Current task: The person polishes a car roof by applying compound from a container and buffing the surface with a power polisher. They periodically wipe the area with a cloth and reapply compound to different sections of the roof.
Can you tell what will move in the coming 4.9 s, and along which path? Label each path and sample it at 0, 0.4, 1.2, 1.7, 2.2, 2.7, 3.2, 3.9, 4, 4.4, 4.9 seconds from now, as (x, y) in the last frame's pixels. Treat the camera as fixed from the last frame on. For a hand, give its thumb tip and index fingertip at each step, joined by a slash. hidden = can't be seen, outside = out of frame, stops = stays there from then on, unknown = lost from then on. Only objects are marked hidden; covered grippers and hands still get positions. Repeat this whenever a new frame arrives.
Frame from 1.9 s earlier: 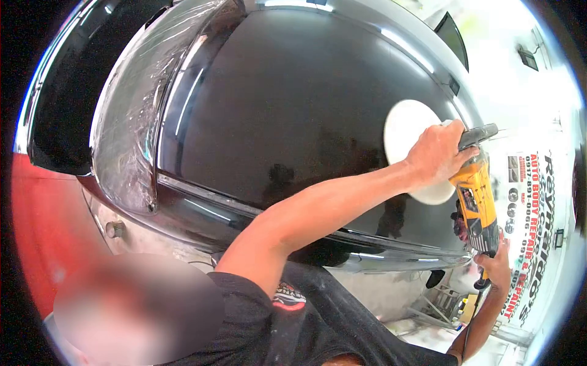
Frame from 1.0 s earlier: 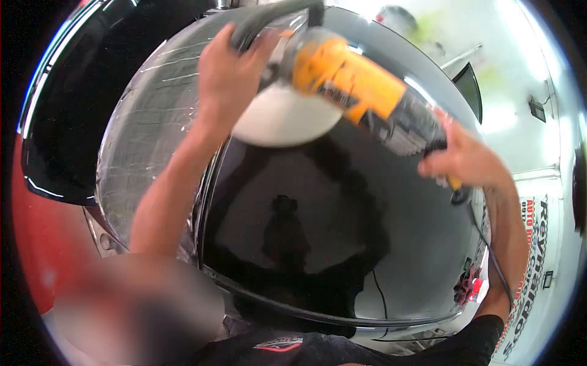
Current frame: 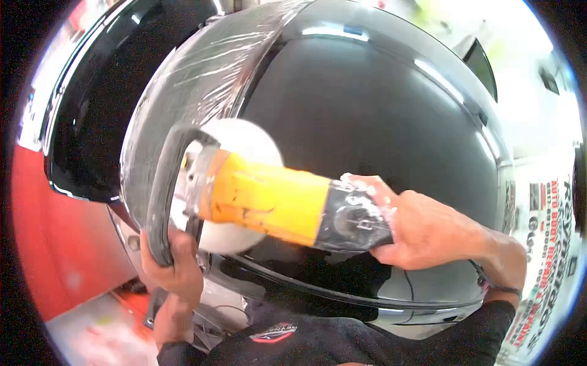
yellow power polisher with white pad: (255, 198) (310, 35) (446, 58) (331, 39) (505, 159) (462, 117) (422, 141) (503, 152) (492, 132) (492, 133) (486, 204)
left hand: (177, 225)/(169, 222) (252, 6)/(247, 8) (410, 16)/(398, 14) outside (515, 132)/(501, 117) (440, 77)/(412, 64) (374, 81)/(356, 68) (502, 108)/(495, 94) (482, 77)/(473, 72) (479, 78)/(469, 70) (518, 175)/(511, 164)
right hand: (383, 245)/(365, 182) (365, 102)/(366, 70) (491, 117)/(489, 96) (400, 69)/(396, 63) (515, 220)/(526, 202) (506, 207)/(511, 157) (448, 229)/(444, 183) (503, 206)/(505, 190) (490, 189)/(489, 178) (493, 190)/(492, 177) (495, 254)/(497, 244)

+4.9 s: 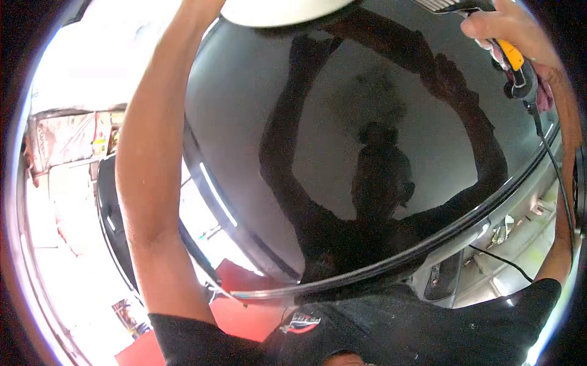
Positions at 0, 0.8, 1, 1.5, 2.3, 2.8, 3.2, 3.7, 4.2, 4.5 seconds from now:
yellow power polisher with white pad: (303, 8) (141, 231) (150, 146) outside (187, 315) (438, 348) (223, 360) outside (226, 361) outside
left hand: outside (123, 248)/(128, 248) (108, 162)/(105, 155) outside (166, 316)/(160, 311) outside/(304, 365) (214, 352)/(211, 352) outside/(230, 365) (217, 356)/(206, 354) outside
right hand: (461, 28)/(448, 5) (190, 250)/(175, 200) (266, 194)/(243, 110) (487, 117)/(483, 33) (268, 343)/(236, 301) (501, 361)/(547, 299) outside outside outside outside

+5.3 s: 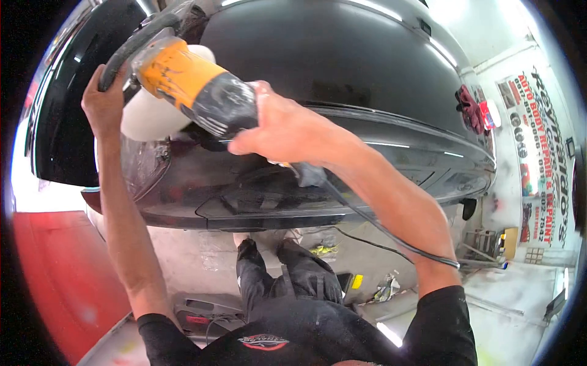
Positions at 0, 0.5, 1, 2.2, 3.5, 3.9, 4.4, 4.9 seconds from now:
yellow power polisher with white pad: (180, 79) (391, 77) (468, 105) (274, 48) (425, 47) outside (425, 58) (453, 68)
left hand: (122, 65)/(117, 66) outside (470, 60)/(463, 51) (193, 8)/(188, 23) (392, 4)/(376, 2) outside (400, 12)/(388, 6) (439, 25)/(424, 18)
right hand: (238, 146)/(260, 97) (412, 161)/(416, 132) (467, 164)/(468, 152) (338, 133)/(343, 87) (464, 141)/(466, 115) outside/(407, 1) (455, 146)/(462, 119) (480, 144)/(482, 131)

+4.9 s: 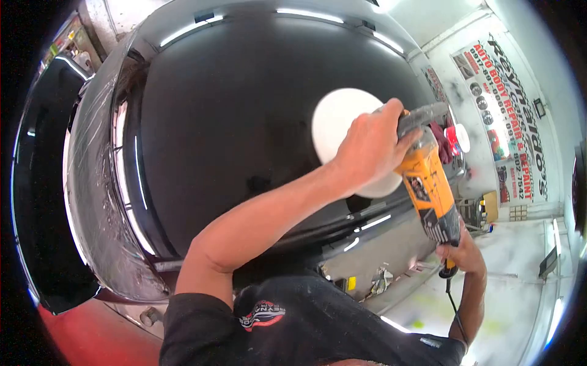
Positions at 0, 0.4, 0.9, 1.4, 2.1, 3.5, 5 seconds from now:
yellow power polisher with white pad: (422, 178) (379, 50) (249, 16) (250, 28) (286, 14) (397, 44) hidden
left hand: (415, 136)/(397, 120) (348, 11)/(334, 13) outside/(183, 1) (186, 2)/(176, 12) outside (370, 4)/(355, 4) unknown
right hand: (436, 252)/(444, 215) (428, 107)/(436, 90) (331, 57)/(338, 28) (357, 82)/(362, 45) (393, 70)/(392, 27) (443, 97)/(443, 74) unknown

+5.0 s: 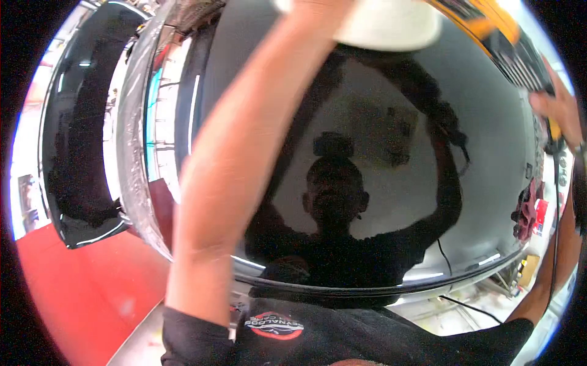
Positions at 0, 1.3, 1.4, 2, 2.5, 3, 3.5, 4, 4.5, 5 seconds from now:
yellow power polisher with white pad: hidden (103, 106) (115, 96) (563, 186) (543, 78) (126, 123) (480, 326) (534, 309) hidden outside

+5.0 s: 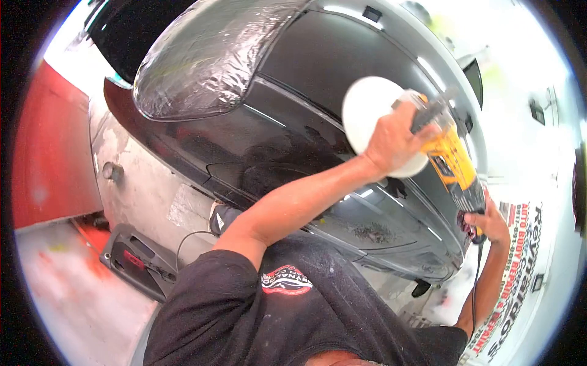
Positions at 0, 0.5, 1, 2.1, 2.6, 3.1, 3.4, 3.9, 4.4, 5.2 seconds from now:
yellow power polisher with white pad: (444, 154) (454, 184) (344, 65) (487, 209) (493, 142) (482, 110) (490, 137) (484, 125) (419, 37) (487, 125)
left hand: (437, 128)/(421, 104) (448, 160)/(437, 138) (297, 42)/(285, 44) (498, 183)/(489, 174) (498, 118)/(491, 114) (483, 82)/(473, 77) (495, 111)/(487, 104) (486, 98)/(479, 94) outside (491, 94)/(482, 89)
right hand: (465, 217)/(475, 184) (469, 247)/(483, 219) (413, 134)/(414, 96) (478, 256)/(479, 245) (495, 172)/(494, 172) (484, 139)/(481, 138) (489, 159)/(487, 159) (485, 153)/(484, 150) (436, 78)/(432, 69) (486, 154)/(483, 152)

